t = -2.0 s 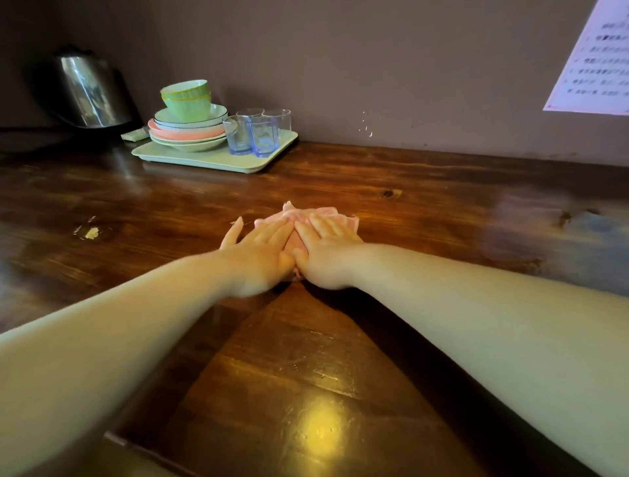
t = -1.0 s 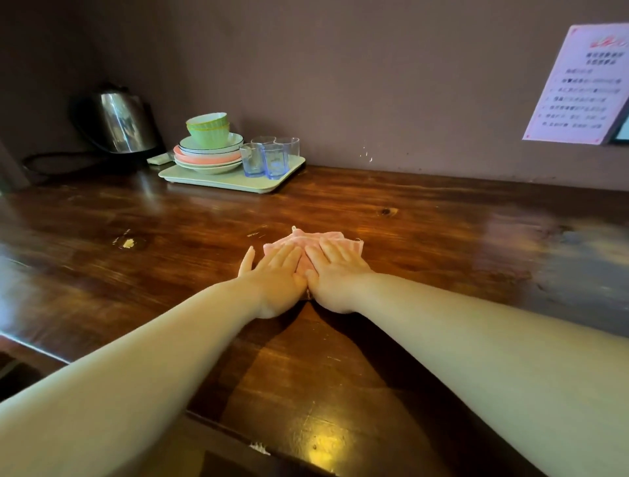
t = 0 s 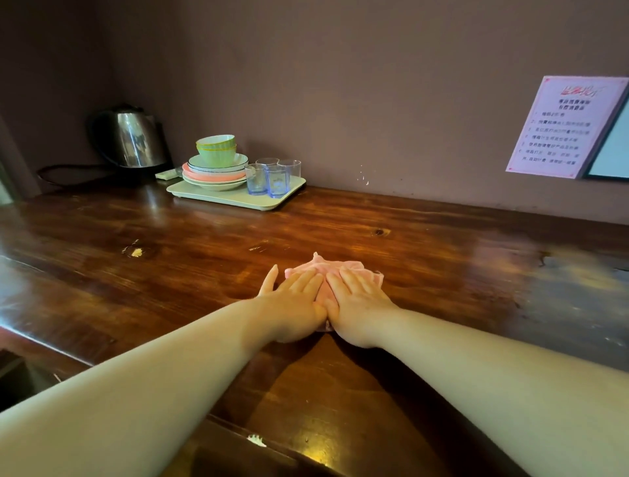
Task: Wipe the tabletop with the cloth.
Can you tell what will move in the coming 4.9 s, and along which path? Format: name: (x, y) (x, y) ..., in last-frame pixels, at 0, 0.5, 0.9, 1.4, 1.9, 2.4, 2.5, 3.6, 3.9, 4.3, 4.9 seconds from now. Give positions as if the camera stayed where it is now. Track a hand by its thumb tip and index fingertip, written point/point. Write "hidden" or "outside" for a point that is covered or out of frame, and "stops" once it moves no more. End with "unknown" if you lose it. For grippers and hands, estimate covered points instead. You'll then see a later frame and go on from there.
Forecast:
pink cloth: (330, 288) (339, 282) (348, 278) (361, 278) (374, 292) (389, 307) (388, 296) (385, 351) (361, 343) (328, 343) (293, 329)
left hand: (326, 302)/(325, 269) (336, 291)/(335, 265) (346, 289)/(343, 262) (362, 286)/(356, 262) (371, 301)/(369, 273) (385, 320)/(386, 285) (387, 312)/(383, 278) (373, 376)/(384, 328) (349, 357)/(357, 314) (317, 359)/(327, 311) (281, 342)/(291, 300)
right hand: (323, 300)/(325, 267) (336, 289)/(334, 261) (347, 285)/(343, 260) (362, 285)/(360, 258) (370, 302)/(368, 272) (385, 317)/(385, 285) (385, 304)/(385, 276) (373, 366)/(379, 318) (346, 354)/(353, 310) (314, 359)/(323, 312) (278, 345)/(292, 302)

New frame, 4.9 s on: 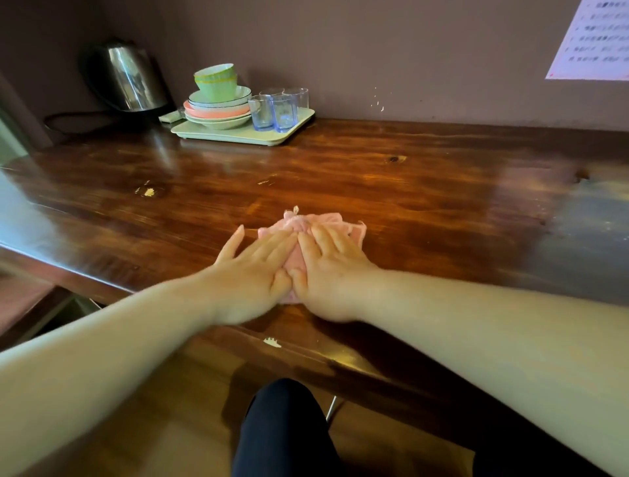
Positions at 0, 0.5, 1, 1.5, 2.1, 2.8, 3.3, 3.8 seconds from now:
pink cloth: (304, 251) (295, 254) (312, 284) (351, 295) (377, 240) (412, 264) (425, 254) (422, 275)
left hand: (291, 261)/(300, 224) (279, 262)/(288, 223) (301, 299)/(305, 252) (341, 323)/(342, 260) (374, 255)/(372, 224) (404, 285)/(409, 250) (418, 270)/(419, 232) (414, 285)/(416, 236)
right hand: (289, 266)/(302, 228) (281, 264)/(290, 226) (302, 302)/(307, 252) (345, 321)/(344, 259) (370, 249)/(373, 215) (411, 275)/(407, 232) (417, 265)/(418, 227) (411, 288)/(415, 243)

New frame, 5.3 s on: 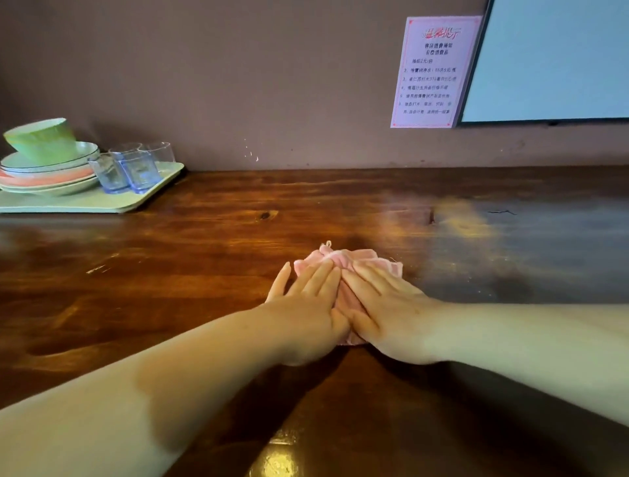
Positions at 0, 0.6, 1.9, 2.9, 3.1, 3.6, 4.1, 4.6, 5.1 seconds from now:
pink cloth: (347, 288) (348, 225) (356, 183) (385, 182) (383, 175) (398, 180) (415, 186) (426, 188) (433, 189)
left hand: (342, 303)/(337, 263) (337, 236)/(337, 214) (346, 194)/(357, 189) (371, 196)/(373, 204) (374, 189)/(386, 186) (392, 191)/(401, 189) (407, 190)/(419, 189) (413, 194)/(420, 203) (417, 198)/(419, 201)
right hand: (343, 300)/(338, 258) (349, 237)/(341, 213) (358, 190)/(352, 188) (385, 194)/(370, 186) (388, 183)/(383, 178) (404, 186)/(402, 185) (423, 194)/(420, 201) (430, 197)/(429, 206) (439, 202)/(438, 210)

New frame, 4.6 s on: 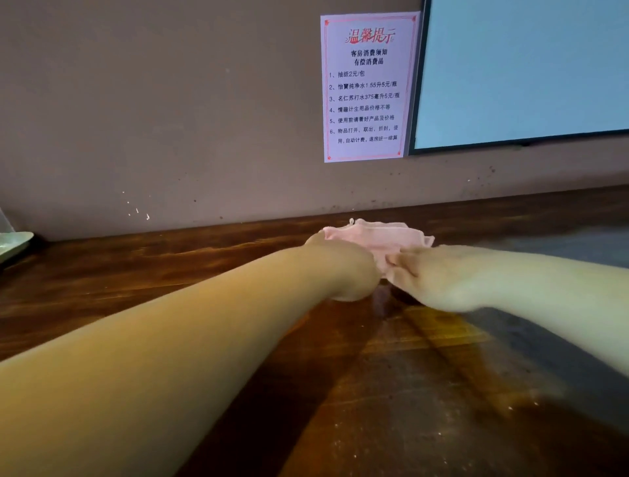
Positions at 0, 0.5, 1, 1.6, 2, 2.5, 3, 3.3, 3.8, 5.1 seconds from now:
pink cloth: (378, 246) (387, 250) (377, 242) (372, 256) (352, 238) (344, 250) (344, 274) (345, 263) (356, 289) (380, 300)
left hand: (360, 259)/(373, 268) (366, 267)/(372, 265) (370, 251)/(375, 231) (366, 263)/(359, 242) (350, 245)/(341, 227) (340, 258)/(332, 237) (337, 279)/(330, 253) (342, 273)/(332, 246) (353, 296)/(341, 264) (378, 305)/(364, 271)
right hand: (385, 263)/(387, 271) (399, 273)/(400, 279) (377, 236)/(372, 220) (365, 267)/(367, 239) (350, 242)/(352, 222) (338, 251)/(335, 229) (344, 272)/(338, 249) (336, 273)/(335, 242) (357, 289)/(350, 259) (374, 308)/(372, 268)

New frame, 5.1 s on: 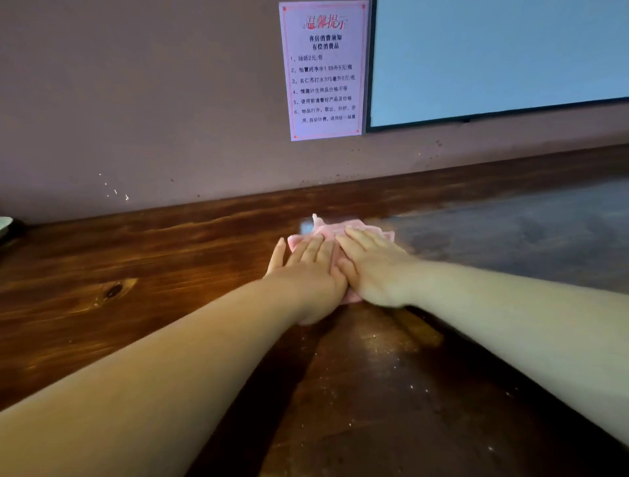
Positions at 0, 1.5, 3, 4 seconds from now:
pink cloth: (340, 256) (296, 275) (297, 297) (362, 288)
left hand: (336, 258)/(327, 234) (291, 288)/(286, 253) (293, 308)/(277, 276) (361, 298)/(339, 266)
right hand: (334, 262)/(334, 231) (291, 279)/(291, 247) (297, 307)/(291, 271) (361, 292)/(356, 257)

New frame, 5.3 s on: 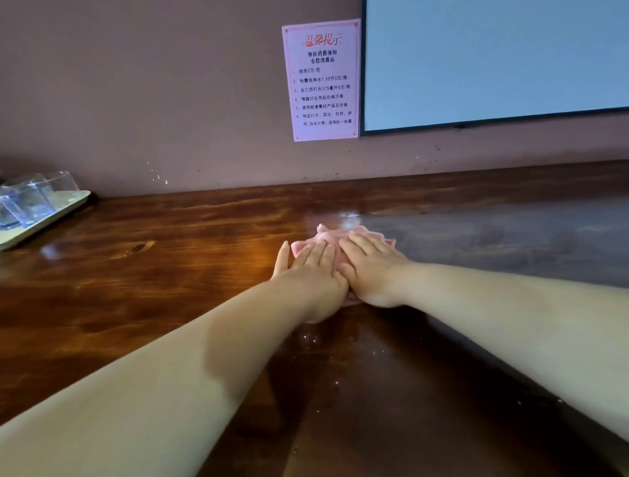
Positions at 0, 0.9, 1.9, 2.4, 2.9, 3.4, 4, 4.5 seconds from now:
pink cloth: (342, 260) (326, 275) (290, 288) (266, 314) (238, 313) (224, 325) (193, 377) (166, 367)
left hand: (337, 263)/(328, 239) (314, 282)/(313, 254) (279, 298)/(282, 266) (242, 330)/(252, 286) (223, 329)/(226, 291) (207, 342)/(210, 298) (166, 417)/(179, 342) (138, 390)/(149, 337)
right hand: (339, 259)/(342, 234) (320, 278)/(327, 250) (286, 292)/(293, 261) (254, 318)/(264, 279) (229, 324)/(238, 287) (214, 335)/(224, 291) (186, 391)/(199, 330) (151, 384)/(164, 325)

